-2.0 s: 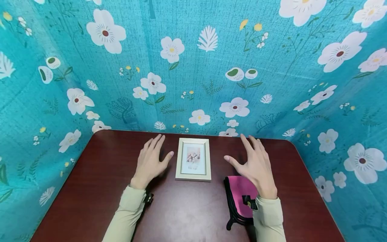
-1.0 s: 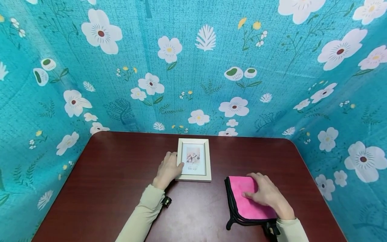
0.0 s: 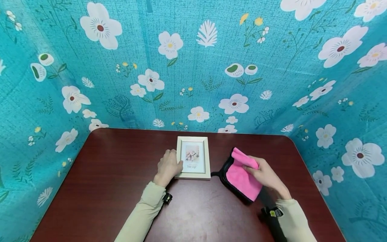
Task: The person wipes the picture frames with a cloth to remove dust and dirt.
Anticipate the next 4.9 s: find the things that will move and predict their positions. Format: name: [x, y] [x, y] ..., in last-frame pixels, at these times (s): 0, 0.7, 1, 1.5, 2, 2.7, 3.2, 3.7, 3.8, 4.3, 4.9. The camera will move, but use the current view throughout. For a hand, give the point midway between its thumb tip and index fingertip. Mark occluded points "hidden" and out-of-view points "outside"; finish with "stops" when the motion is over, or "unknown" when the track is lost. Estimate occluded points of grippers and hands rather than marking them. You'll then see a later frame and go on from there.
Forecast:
pink cloth with black trim: [242, 176] [239, 147] [233, 135] [214, 140] [210, 144] [209, 147] [210, 149] [210, 155] [211, 157] [212, 164] [225, 163]
right hand: [245, 163] [247, 138] [239, 134] [216, 138] [207, 146] [209, 149] [210, 153] [211, 161] [211, 162] [212, 171] [228, 157]

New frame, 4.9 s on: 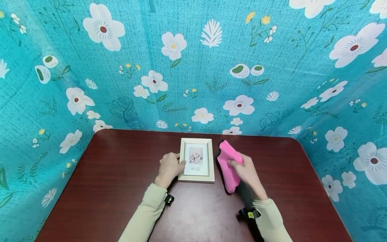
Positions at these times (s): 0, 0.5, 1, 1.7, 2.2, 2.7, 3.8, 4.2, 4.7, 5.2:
pink cloth with black trim: [230, 167] [219, 150] [219, 154] [220, 163] [221, 173] [225, 184] [211, 146] [211, 151] [211, 157] [212, 164]
right hand: [232, 160] [222, 144] [221, 149] [222, 159] [223, 168] [227, 179] [210, 149] [210, 153] [210, 160] [213, 167]

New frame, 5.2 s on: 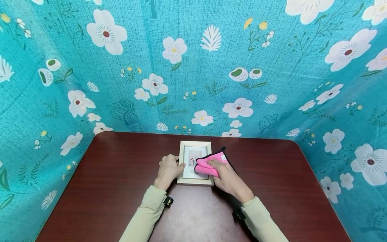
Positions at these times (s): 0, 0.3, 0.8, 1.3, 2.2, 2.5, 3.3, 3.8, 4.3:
pink cloth with black trim: [212, 165] [213, 170] [214, 176] [216, 183] [211, 140] [210, 146] [212, 151] [211, 157] [212, 165]
right hand: [213, 168] [215, 173] [216, 180] [218, 185] [214, 140] [209, 149] [209, 155] [211, 161] [212, 170]

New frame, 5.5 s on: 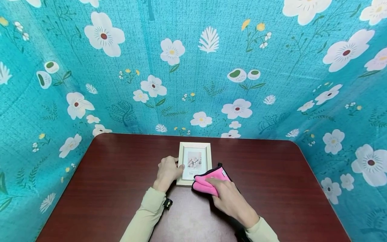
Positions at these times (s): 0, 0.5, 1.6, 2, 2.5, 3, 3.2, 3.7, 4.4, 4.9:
pink cloth with black trim: [212, 182] [217, 180] [184, 142] [183, 142] [185, 143] [194, 142] [197, 143] [205, 143] [221, 137] [188, 132]
right hand: [213, 188] [218, 180] [185, 145] [185, 146] [187, 145] [198, 146] [201, 146] [208, 146] [220, 137] [193, 134]

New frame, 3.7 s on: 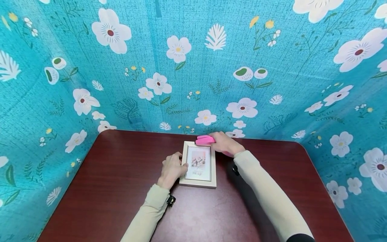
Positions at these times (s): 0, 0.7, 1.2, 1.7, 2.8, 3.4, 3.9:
pink cloth with black trim: [209, 141] [226, 134] [193, 129] [186, 139] [198, 138] [210, 140] [218, 140]
right hand: [212, 143] [225, 134] [198, 131] [184, 142] [200, 140] [209, 140] [217, 140]

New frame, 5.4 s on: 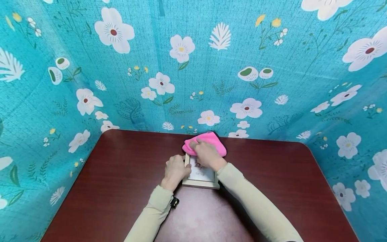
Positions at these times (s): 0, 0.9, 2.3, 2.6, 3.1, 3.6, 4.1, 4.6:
pink cloth with black trim: [205, 144] [226, 147] [202, 145] [202, 145] [203, 146] [205, 146] [215, 147] [226, 148]
right hand: [197, 149] [220, 150] [190, 148] [190, 148] [193, 149] [194, 149] [204, 152] [217, 150]

